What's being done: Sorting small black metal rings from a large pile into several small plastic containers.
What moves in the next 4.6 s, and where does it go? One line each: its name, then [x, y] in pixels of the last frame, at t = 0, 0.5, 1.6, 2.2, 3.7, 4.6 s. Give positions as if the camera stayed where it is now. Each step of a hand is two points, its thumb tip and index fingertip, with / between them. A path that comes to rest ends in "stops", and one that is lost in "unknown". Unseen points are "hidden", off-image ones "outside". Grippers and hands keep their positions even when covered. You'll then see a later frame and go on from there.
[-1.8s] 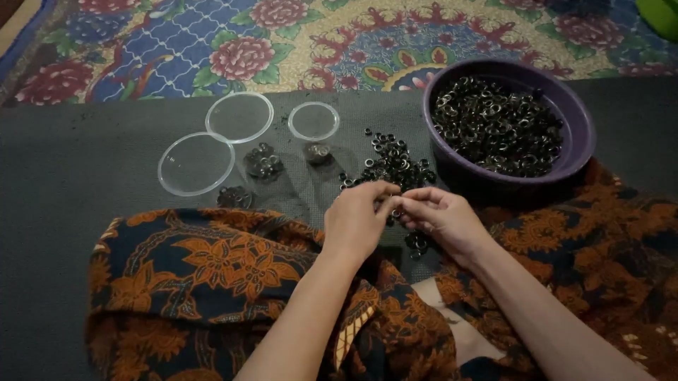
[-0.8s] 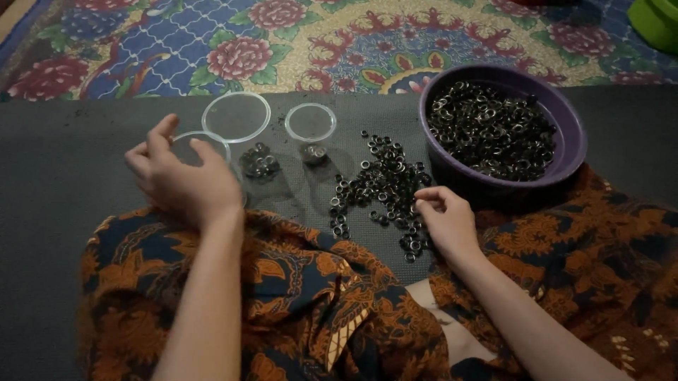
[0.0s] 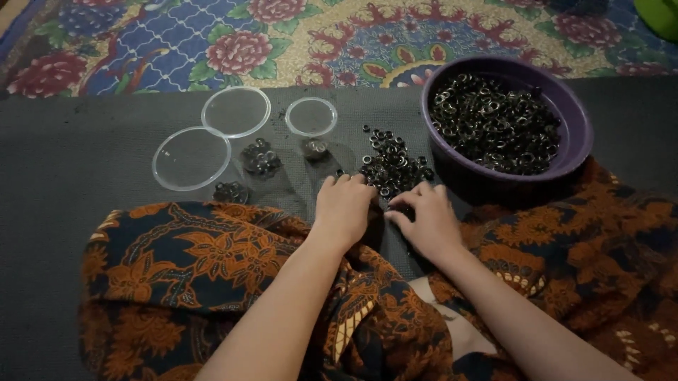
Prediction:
small black metal ring: [388, 208] [394, 185] [396, 182] hidden hidden hidden
left hand: [368, 208]/[369, 200] [383, 183]/[388, 184] [394, 180]/[389, 182] [229, 91]/[204, 59] [155, 153]/[201, 132] [388, 192]/[391, 187]
right hand: [393, 217]/[394, 208] [407, 186]/[401, 180] [401, 186]/[403, 181] [412, 183]/[406, 186] [384, 217]/[388, 216] [404, 186]/[401, 183]

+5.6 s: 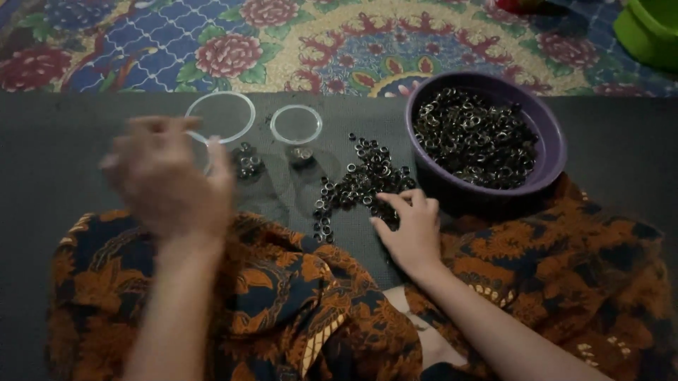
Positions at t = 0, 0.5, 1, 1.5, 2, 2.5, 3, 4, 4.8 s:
small black metal ring: hidden hidden [373, 199] [384, 196] [380, 199] [370, 196] [342, 162] hidden hidden
left hand: [199, 135]/[190, 125] [352, 217]/[351, 213] [368, 206]/[368, 199] [378, 199]/[380, 200] [378, 207]/[379, 203] [363, 200]/[370, 201] [337, 164]/[344, 169] [145, 117]/[139, 133] [378, 198]/[380, 203]
right hand: [376, 220]/[381, 196] [379, 212]/[387, 209] [373, 205]/[376, 207] [390, 198]/[384, 202] [381, 200]/[386, 198] [362, 214]/[372, 192] [384, 196]/[381, 198] [389, 199]/[387, 195] [377, 206]/[378, 202]

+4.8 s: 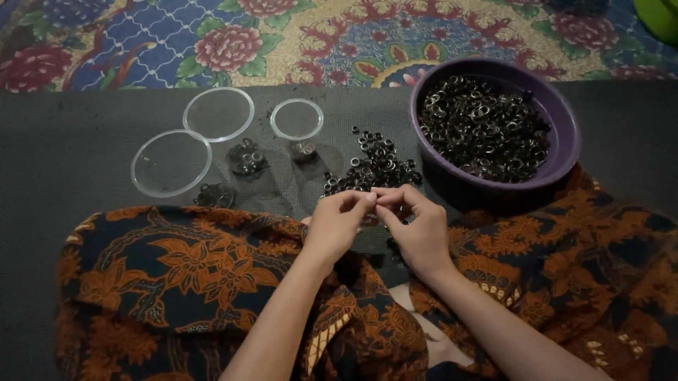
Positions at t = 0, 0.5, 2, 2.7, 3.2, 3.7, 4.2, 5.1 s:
left hand: [375, 199]/[378, 203] [373, 191]/[378, 207] [211, 123]/[246, 134] [369, 205]/[367, 190] [344, 220]/[347, 211] [346, 212]/[357, 217] [338, 134]/[340, 137] [391, 195]/[392, 182]
right hand: [374, 208]/[375, 203] [371, 208]/[372, 190] [385, 195]/[388, 193] [377, 197]/[375, 195] [384, 198]/[380, 195] [399, 197]/[393, 193] [388, 236]/[387, 225] [403, 176]/[393, 190]

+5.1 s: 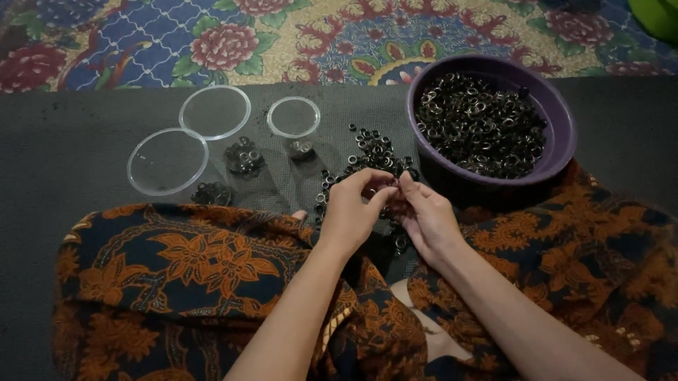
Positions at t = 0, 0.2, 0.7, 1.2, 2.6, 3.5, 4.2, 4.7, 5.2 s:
small black metal ring: [397, 184] [396, 182] [404, 176] [339, 129] hidden hidden hidden hidden hidden
small black metal ring: hidden hidden hidden hidden hidden [384, 190] [310, 131] hidden hidden
small black metal ring: hidden hidden hidden hidden hidden hidden hidden [392, 189] [379, 194]
left hand: [392, 192]/[393, 178] [390, 189]/[389, 178] [378, 183]/[379, 184] [331, 172]/[334, 174] [346, 205]/[348, 195] [380, 201]/[381, 188] [320, 132]/[312, 125] [223, 128]/[185, 118] [375, 204]/[381, 187]
right hand: [403, 173]/[393, 187] [404, 176]/[395, 186] [410, 175]/[401, 186] [339, 125]/[342, 124] [385, 227]/[386, 215] [385, 192]/[387, 187] [388, 222]/[390, 214] [397, 193]/[395, 191] [380, 199]/[381, 192]

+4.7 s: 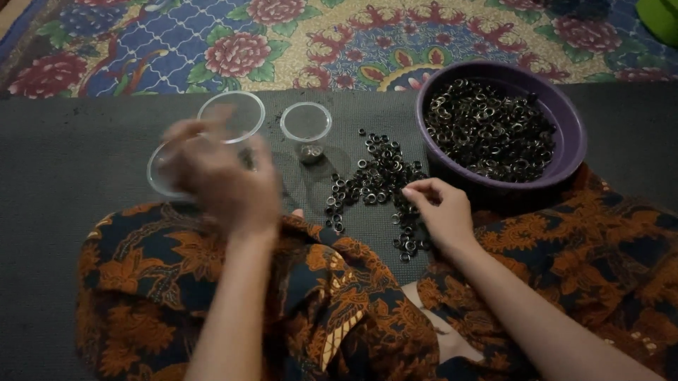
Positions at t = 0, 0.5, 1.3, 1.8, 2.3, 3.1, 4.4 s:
small black metal ring: [404, 190] [391, 195] hidden hidden hidden hidden hidden
left hand: [241, 129]/[206, 119] [387, 205]/[393, 188] [332, 151]/[324, 154] [333, 230]/[333, 229] [317, 202]/[320, 201] [322, 206]/[321, 207] [386, 207]/[388, 194]
right hand: [408, 195]/[407, 193] [392, 200]/[393, 193] [400, 209]/[401, 211] [413, 202]/[413, 190] [411, 200]/[407, 191] [409, 201]/[409, 187] [397, 201]/[391, 185]

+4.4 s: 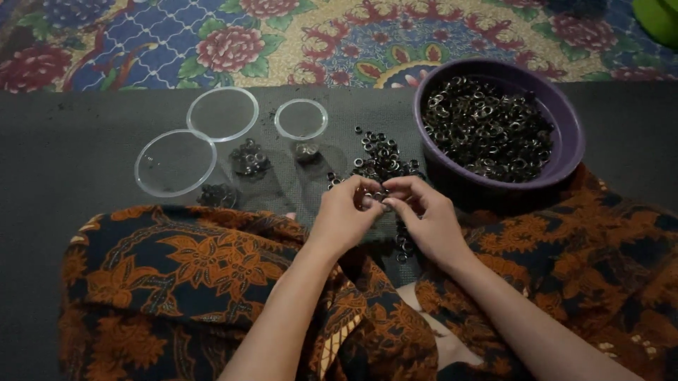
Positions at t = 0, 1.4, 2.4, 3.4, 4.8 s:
left hand: [376, 208]/[378, 195] [408, 276]/[381, 231] [381, 228]/[359, 220] [378, 231]/[374, 218] [378, 226]/[375, 222]
right hand: [387, 202]/[381, 185] [396, 237]/[402, 217] [392, 226]/[393, 215] [521, 234]/[528, 252] unknown

